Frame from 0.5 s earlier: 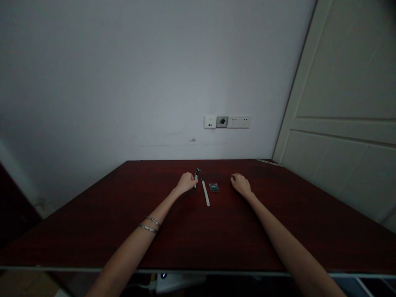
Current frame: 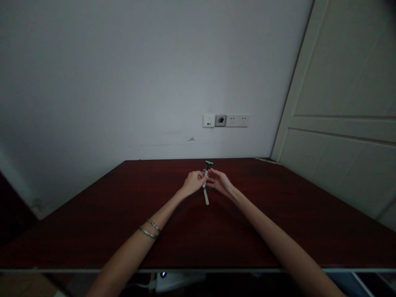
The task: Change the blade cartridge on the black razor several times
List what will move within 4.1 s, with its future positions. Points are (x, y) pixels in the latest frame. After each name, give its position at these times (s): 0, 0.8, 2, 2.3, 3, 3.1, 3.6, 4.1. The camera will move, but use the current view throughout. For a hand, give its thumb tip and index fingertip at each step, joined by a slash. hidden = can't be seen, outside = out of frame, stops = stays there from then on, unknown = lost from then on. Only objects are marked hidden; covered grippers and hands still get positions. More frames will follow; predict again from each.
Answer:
black and silver razor handle: (205, 177) (211, 179) (211, 186) (212, 186) (211, 185) (210, 185) (208, 173) (200, 176)
razor blade cartridge: (210, 163) (207, 164) (204, 174) (200, 174) (192, 186) (192, 186) (192, 186) hidden
left hand: (207, 178)/(204, 181) (197, 166)/(198, 172) (201, 166)/(214, 169) (197, 165)/(210, 169) (183, 167)/(193, 174) (183, 167)/(192, 174) (195, 175)/(197, 173) (206, 179)/(205, 176)
right hand: (210, 170)/(204, 172) (208, 171)/(208, 173) (207, 175)/(207, 184) (209, 172)/(208, 182) (207, 173)/(204, 181) (207, 174)/(204, 180) (203, 167)/(204, 168) (199, 172)/(199, 171)

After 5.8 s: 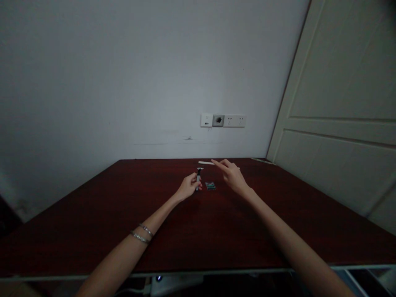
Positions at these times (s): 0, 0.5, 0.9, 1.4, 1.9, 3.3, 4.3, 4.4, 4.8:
white toothbrush: (213, 164) (210, 167) (211, 167) (217, 167) (220, 166) (212, 166) (205, 182) (206, 180) (205, 178)
right hand: (225, 171)/(212, 161) (225, 173)/(212, 163) (226, 171)/(214, 163) (228, 172)/(215, 164) (229, 171)/(218, 163) (225, 172)/(215, 163) (205, 181)/(205, 188) stops

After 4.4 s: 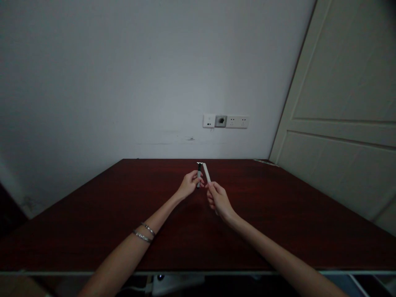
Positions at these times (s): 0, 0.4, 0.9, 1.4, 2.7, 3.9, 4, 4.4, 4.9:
white toothbrush: (209, 180) (208, 177) (206, 177) (203, 180) (210, 179) (200, 191) (200, 189) (208, 170) (214, 169)
left hand: (204, 179)/(204, 178) (202, 179)/(202, 178) (202, 179)/(202, 178) (200, 179)/(201, 178) (197, 175)/(199, 172) (198, 178)/(201, 174) (198, 178)/(200, 175) (203, 180)/(202, 180) (203, 181)/(202, 181)
right hand: (208, 181)/(207, 187) (206, 181)/(205, 187) (204, 178)/(203, 185) (202, 179)/(201, 186) (212, 184)/(210, 173) (205, 196)/(201, 182) (206, 194)/(199, 182) (214, 176)/(208, 166) (218, 176)/(211, 166)

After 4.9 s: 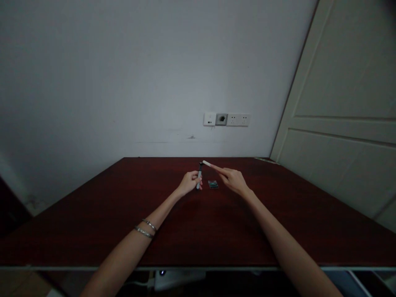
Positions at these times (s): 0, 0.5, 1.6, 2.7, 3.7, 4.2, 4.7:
white toothbrush: (214, 167) (219, 167) hidden (206, 169) (207, 161) (208, 163) (209, 166)

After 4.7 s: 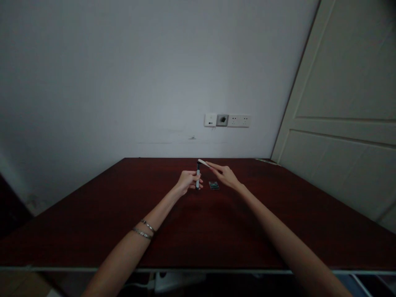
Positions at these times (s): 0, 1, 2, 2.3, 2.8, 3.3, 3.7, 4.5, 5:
white toothbrush: (210, 167) (209, 172) (210, 179) (218, 184) (208, 196) (208, 197) (212, 197) stops
razor blade cartridge with green strip: hidden hidden hidden hidden hidden hidden hidden (212, 184) (207, 177)
left hand: (201, 176)/(201, 176) (203, 176)/(202, 172) (200, 173)/(200, 169) (196, 169)/(196, 165) (198, 171)/(199, 166) (201, 173)/(201, 169) (201, 174)/(201, 170) stops
right hand: (213, 170)/(209, 163) (209, 176)/(206, 182) (212, 181)/(207, 185) (220, 186)/(217, 185) (210, 197)/(205, 196) (210, 196)/(205, 192) (216, 181)/(213, 182) (214, 183)/(214, 184) (209, 178)/(208, 179)

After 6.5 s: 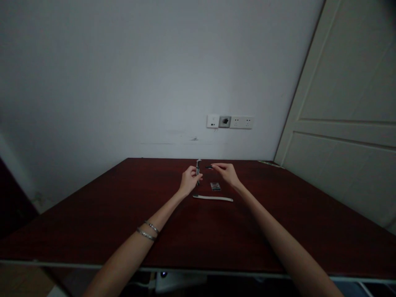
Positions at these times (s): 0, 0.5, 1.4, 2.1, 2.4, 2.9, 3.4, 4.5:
black and silver razor handle: (198, 172) (203, 173) (204, 175) (203, 175) (201, 174) (196, 174) (202, 179) (203, 185)
razor blade cartridge with green strip: (210, 167) (208, 162) (207, 165) (206, 164) (204, 164) (194, 159) (201, 167) (201, 178)
left hand: (203, 175)/(199, 173) (206, 180)/(205, 178) (207, 182)/(204, 181) (206, 180)/(204, 180) (204, 179)/(204, 175) (198, 172)/(200, 171) (200, 177)/(200, 175) (194, 189)/(195, 184)
right hand: (212, 166)/(211, 166) (212, 162)/(209, 163) (210, 165)/(207, 165) (209, 165)/(206, 166) (208, 166)/(205, 164) (201, 176)/(201, 181) (200, 185)/(203, 188) (200, 189)/(206, 190)

